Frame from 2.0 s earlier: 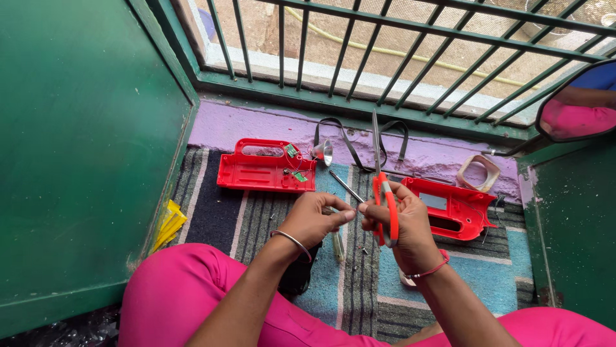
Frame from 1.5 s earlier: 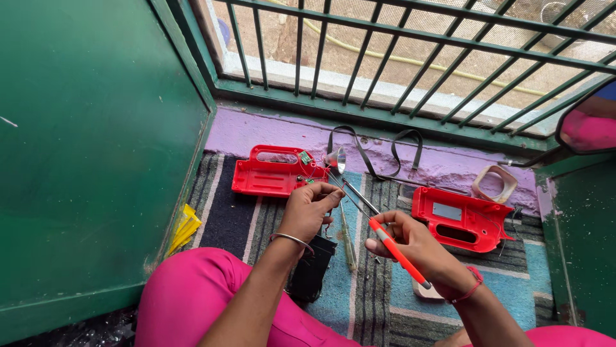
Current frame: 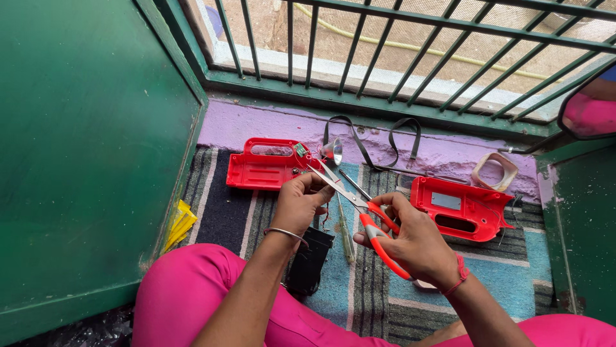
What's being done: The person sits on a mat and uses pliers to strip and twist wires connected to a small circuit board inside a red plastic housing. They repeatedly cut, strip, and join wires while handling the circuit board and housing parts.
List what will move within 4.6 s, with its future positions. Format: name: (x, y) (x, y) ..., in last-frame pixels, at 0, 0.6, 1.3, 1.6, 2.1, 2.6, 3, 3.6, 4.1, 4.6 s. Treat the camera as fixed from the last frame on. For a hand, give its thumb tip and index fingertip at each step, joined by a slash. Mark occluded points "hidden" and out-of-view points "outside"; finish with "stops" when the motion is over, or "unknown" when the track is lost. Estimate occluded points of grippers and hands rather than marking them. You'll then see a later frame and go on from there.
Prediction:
left hand: (334, 186)/(335, 188) (336, 189)/(337, 190) (329, 202)/(335, 195) (337, 192)/(335, 189) (336, 197)/(340, 193) (334, 196)/(335, 191) stops
right hand: (355, 240)/(376, 208) (354, 240)/(378, 205) (355, 246)/(378, 200) (353, 238)/(373, 209) (354, 246)/(376, 197) (352, 250)/(374, 198) (353, 250)/(373, 200) (353, 253)/(373, 197) (354, 244)/(376, 205) (353, 253)/(372, 198)

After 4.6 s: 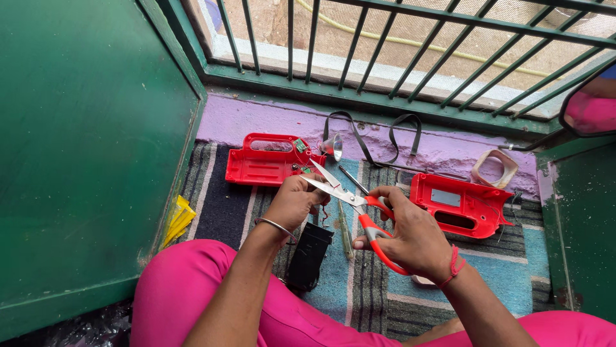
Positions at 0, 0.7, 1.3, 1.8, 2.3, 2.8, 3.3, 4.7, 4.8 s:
orange-handled scissors: (354, 200) (355, 200) (355, 204) (355, 201) (355, 202) (357, 205) (374, 197) stops
thin red wire: (325, 190) (325, 189) (329, 185) (326, 188) (327, 189) (328, 182) (344, 192) (358, 210) (361, 213)
left hand: (329, 189)/(334, 191) (331, 193)/(333, 189) (332, 187)/(332, 186) (329, 188)/(332, 188) (330, 190)/(332, 186) (329, 184)/(330, 185) (342, 196)/(341, 192) (354, 211)/(351, 209) (356, 212)/(353, 210)
right hand: (353, 248)/(372, 193) (351, 250)/(371, 191) (351, 240)/(370, 201) (352, 243)/(372, 197) (353, 247)/(372, 196) (355, 240)/(373, 204) (380, 216)/(399, 194) (362, 218)/(366, 210) (362, 218)/(369, 213)

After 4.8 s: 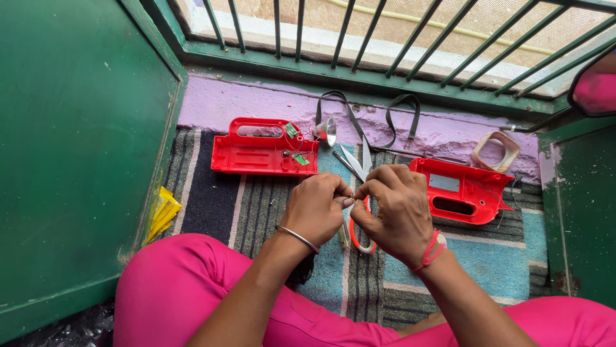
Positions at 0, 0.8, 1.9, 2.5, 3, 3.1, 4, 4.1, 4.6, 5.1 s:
thin red wire: (353, 199) (327, 180) (342, 197) (328, 163) (305, 143) (302, 144) (286, 158) stops
small green circuit board: (300, 159) (300, 159) (300, 159) (300, 159) (300, 159) (300, 159) (294, 155) (294, 155) (289, 153) (289, 152)
left hand: (348, 198)/(345, 196) (326, 187)/(322, 185) (334, 187)/(333, 188) (299, 153)/(301, 138) (283, 145)/(282, 137) (276, 145)/(276, 140) (278, 153)/(277, 150) stops
right hand: (354, 204)/(361, 199) (364, 193)/(372, 183) (350, 203)/(351, 204) (327, 175)/(321, 171) (319, 149)/(310, 150) (312, 150)/(307, 150) (299, 162)/(292, 169) (291, 163)/(286, 169) (281, 162)/(282, 170) (282, 161)/(283, 170)

